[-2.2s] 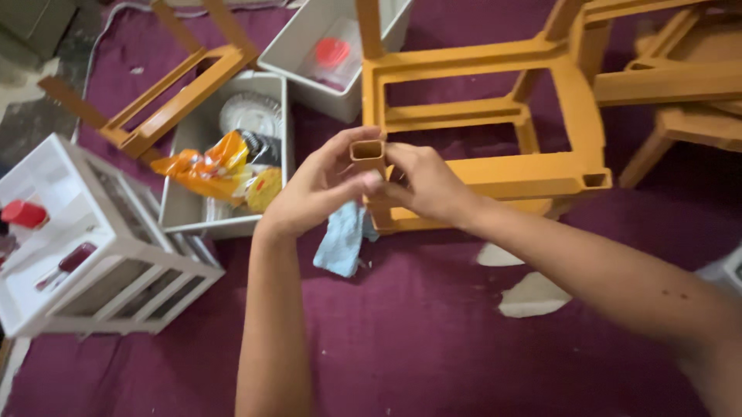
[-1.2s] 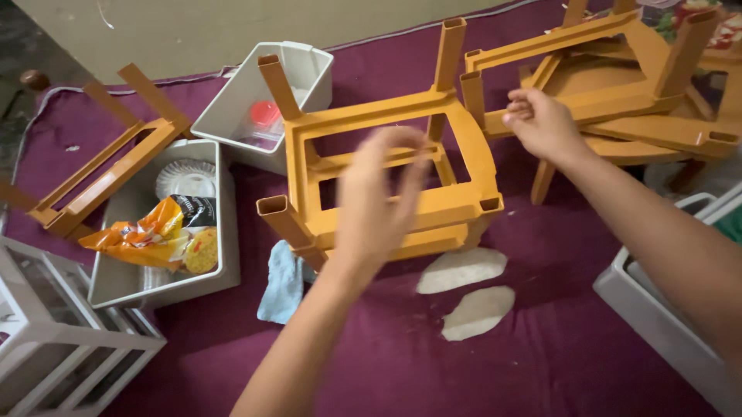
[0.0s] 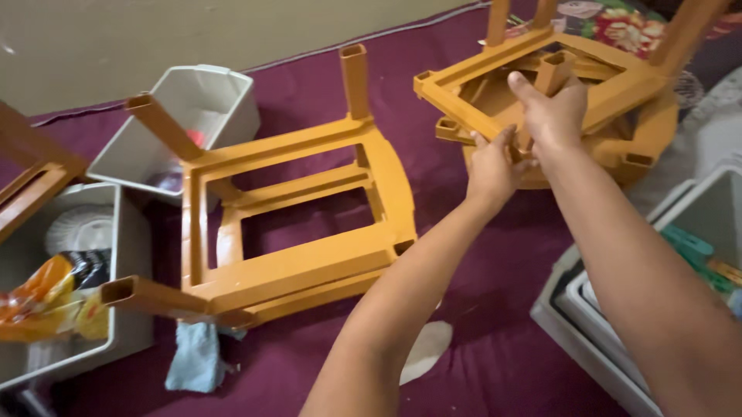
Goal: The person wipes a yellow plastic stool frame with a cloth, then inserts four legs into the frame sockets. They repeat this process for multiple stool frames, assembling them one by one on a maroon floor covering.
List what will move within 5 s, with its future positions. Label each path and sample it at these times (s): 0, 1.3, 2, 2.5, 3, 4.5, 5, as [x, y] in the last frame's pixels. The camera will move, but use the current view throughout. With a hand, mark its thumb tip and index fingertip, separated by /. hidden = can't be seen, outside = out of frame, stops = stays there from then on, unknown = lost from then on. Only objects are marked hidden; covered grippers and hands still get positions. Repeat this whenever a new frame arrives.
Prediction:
light blue cloth: [197, 357] [197, 357] [215, 333] [180, 339] [269, 245] [276, 212] [281, 301]
single yellow plastic frame: [539, 83] [593, 79] [534, 110] [428, 165] stops
yellow plastic leg: [543, 98] [537, 112] [352, 224] [338, 236] [338, 241] hidden [227, 222]
left hand: [533, 164]/[511, 126] [513, 157]/[500, 139] [228, 333]/[221, 345] [186, 327]/[166, 322] [301, 246]/[264, 204] [260, 194]/[277, 199] [305, 241]/[328, 241]
right hand: [518, 74]/[534, 75] [532, 72]/[526, 74] [340, 190]/[345, 198] [333, 223]/[338, 188] [297, 275]/[287, 241] [283, 274]/[283, 254] [266, 189]/[274, 193]

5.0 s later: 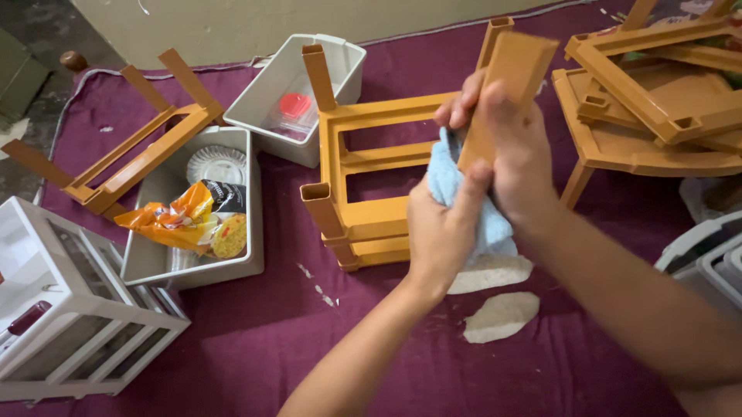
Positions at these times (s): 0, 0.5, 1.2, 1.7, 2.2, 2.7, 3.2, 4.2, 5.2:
light blue cloth: [466, 203] [453, 217] [290, 273] stops
yellow plastic leg: [501, 102] [516, 115] [549, 151] [563, 157] [559, 173] [559, 179] [565, 172] [555, 179] [552, 179]
left hand: [472, 164]/[472, 176] [440, 152]/[464, 162] [283, 253]/[268, 256] [470, 247]/[475, 233] [460, 233]/[479, 189] [452, 233]/[465, 192] [451, 229]/[465, 189] [450, 227]/[464, 189] [450, 233]/[450, 184]
right hand: [500, 93]/[474, 110] [535, 114]/[483, 117] [533, 147]/[526, 139] [547, 169]/[545, 152] [547, 192]/[542, 172] [552, 202]/[545, 182] [545, 176]/[546, 165] [553, 203]/[550, 187] [529, 192]/[528, 177]

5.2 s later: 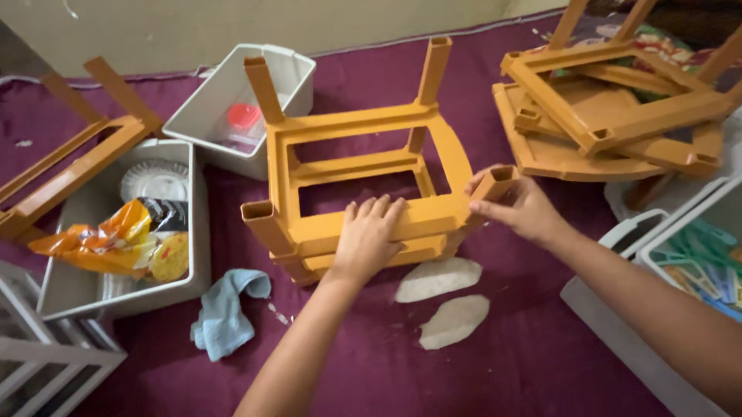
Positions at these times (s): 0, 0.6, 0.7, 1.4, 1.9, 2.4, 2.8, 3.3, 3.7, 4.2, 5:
single yellow plastic frame: [614, 93] [614, 93] [614, 93] [614, 93] [600, 85] outside outside outside outside [515, 2] [230, 107]
yellow plastic leg: [488, 195] [496, 190] [497, 191] [513, 190] stops
yellow plastic leg: [721, 56] [721, 56] [721, 56] [721, 56] [721, 56] outside outside outside outside [695, 47] [517, 79]
yellow plastic leg: [634, 20] [634, 20] [634, 20] [634, 20] [634, 20] hidden hidden hidden hidden outside [338, 22]
left hand: [402, 246]/[399, 196] [402, 245]/[391, 195] [401, 245]/[389, 195] [431, 233]/[423, 179] [507, 213]/[522, 171] [524, 203]/[539, 163] [534, 202]/[551, 162] [619, 60]/[556, 59] [493, 25]/[478, 9] [308, 5]/[350, 50] [416, 139]/[380, 123]
right hand: [474, 203]/[473, 188] [471, 189]/[481, 190] [476, 187]/[483, 184] [543, 132]/[564, 113] [591, 102]/[584, 113] outside/[736, 30] outside [690, 63]/[661, 62] [671, 48]/[659, 68] [643, 35]/[652, 53] [484, 52]/[493, 69]

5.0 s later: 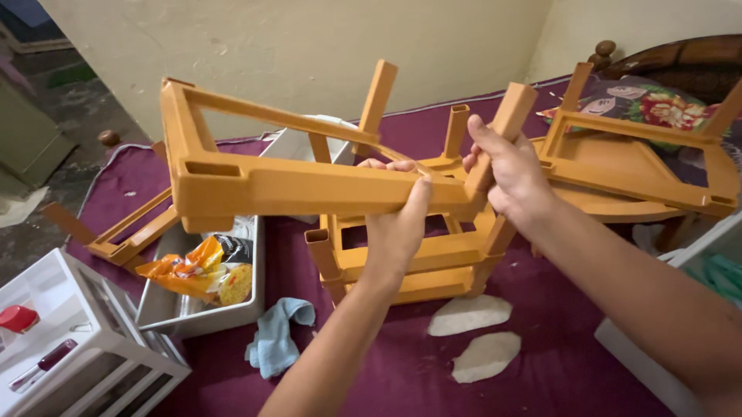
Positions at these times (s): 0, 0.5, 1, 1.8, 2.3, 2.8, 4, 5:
two-tier yellow plastic frame assembly: [412, 237] [412, 237] [412, 237] [412, 237] [412, 237] [412, 237] [403, 201] [443, 153]
single yellow plastic frame: [313, 156] [316, 140] [300, 136] [356, 163] [309, 135] [261, 122] [233, 146] [214, 185]
yellow plastic leg: [500, 139] [571, 134] hidden hidden [565, 151] stops
yellow plastic leg: [376, 102] [433, 97] [456, 100] [540, 83] [484, 146] [634, 142] [580, 142] [580, 142]
left hand: [427, 180]/[401, 169] [413, 225]/[391, 190] [362, 231]/[352, 186] [258, 158]/[331, 137] [437, 185]/[409, 177] [369, 215]/[347, 197] [283, 218]/[261, 192] [144, 278]/[158, 265]
right hand: [476, 121]/[486, 132] [551, 126]/[554, 138] [610, 128]/[613, 129] [508, 101]/[515, 93] [454, 146]/[453, 155] [629, 122]/[617, 132] [421, 229]/[424, 230] [457, 171]/[449, 176]

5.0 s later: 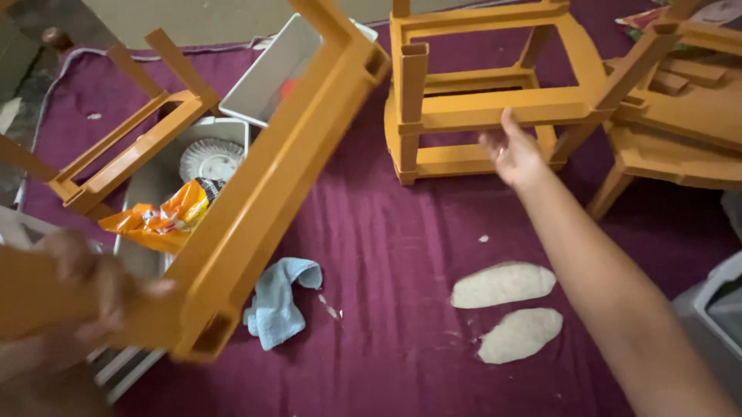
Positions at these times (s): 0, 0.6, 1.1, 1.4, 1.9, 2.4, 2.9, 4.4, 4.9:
two-tier yellow plastic frame assembly: [493, 87] [489, 100] [489, 100] [489, 100] [489, 100] [488, 99] [455, 137] [446, 166] [446, 166]
single yellow plastic frame: [151, 162] [400, 299] [433, 291] [432, 293] [442, 334] stops
yellow plastic leg: [413, 83] [413, 83] [413, 83] [413, 83] [413, 83] [398, 98] [350, 149] [332, 193] [332, 193]
yellow plastic leg: [635, 66] [635, 66] [635, 66] [635, 66] [635, 66] [627, 70] [606, 123] [595, 166] [646, 130]
left hand: [58, 317]/[81, 292] [278, 362]/[297, 333] [355, 322]/[351, 306] [362, 321]/[349, 315] [383, 254]/[353, 213] [418, 147]/[392, 124] [377, 195]/[356, 175] [491, 282]/[441, 224] [520, 233]/[516, 176]
right hand: [507, 112]/[494, 118] [541, 195]/[503, 238] [500, 272]/[517, 261] [499, 269]/[517, 253] [561, 149]/[639, 114] [592, 98]/[611, 88] [567, 152]/[587, 142] [560, 178]/[554, 166] [594, 116]/[603, 128]

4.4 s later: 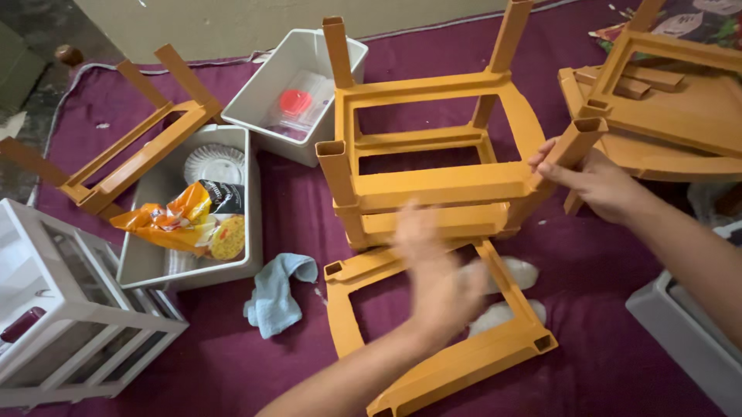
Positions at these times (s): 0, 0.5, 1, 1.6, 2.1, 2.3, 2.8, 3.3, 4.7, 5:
yellow plastic leg: [336, 174] [336, 174] [336, 174] [331, 170] [397, 157] [384, 152] [423, 167] [419, 145] [412, 134] [367, 120]
yellow plastic leg: [568, 151] [606, 114] [450, 144] [352, 174] [414, 157] [400, 155] [427, 145] [429, 123] [416, 116] [379, 128]
yellow plastic leg: [510, 36] [510, 36] [510, 36] [510, 36] [510, 36] [510, 36] [518, 38] [518, 48] [418, 12] [469, 74]
yellow plastic leg: [337, 52] [337, 52] [337, 52] [337, 52] [337, 52] [337, 52] [337, 52] [337, 52] [391, 28] [443, 112]
left hand: [479, 258]/[433, 204] [507, 219]/[502, 167] [390, 236]/[323, 222] [363, 226]/[353, 208] [373, 181]/[333, 151] [414, 145]/[406, 142] [426, 167]/[428, 145] [422, 134]/[436, 89] [440, 115]/[413, 85] [394, 122]/[398, 115]
right hand: [540, 165]/[535, 156] [566, 107]/[574, 118] [426, 175]/[429, 145] [323, 181]/[330, 168] [392, 169]/[392, 153] [402, 208]/[412, 161] [497, 51]/[520, 39] [497, 57]/[529, 37] outside/[395, 1] [438, 95]/[442, 101]

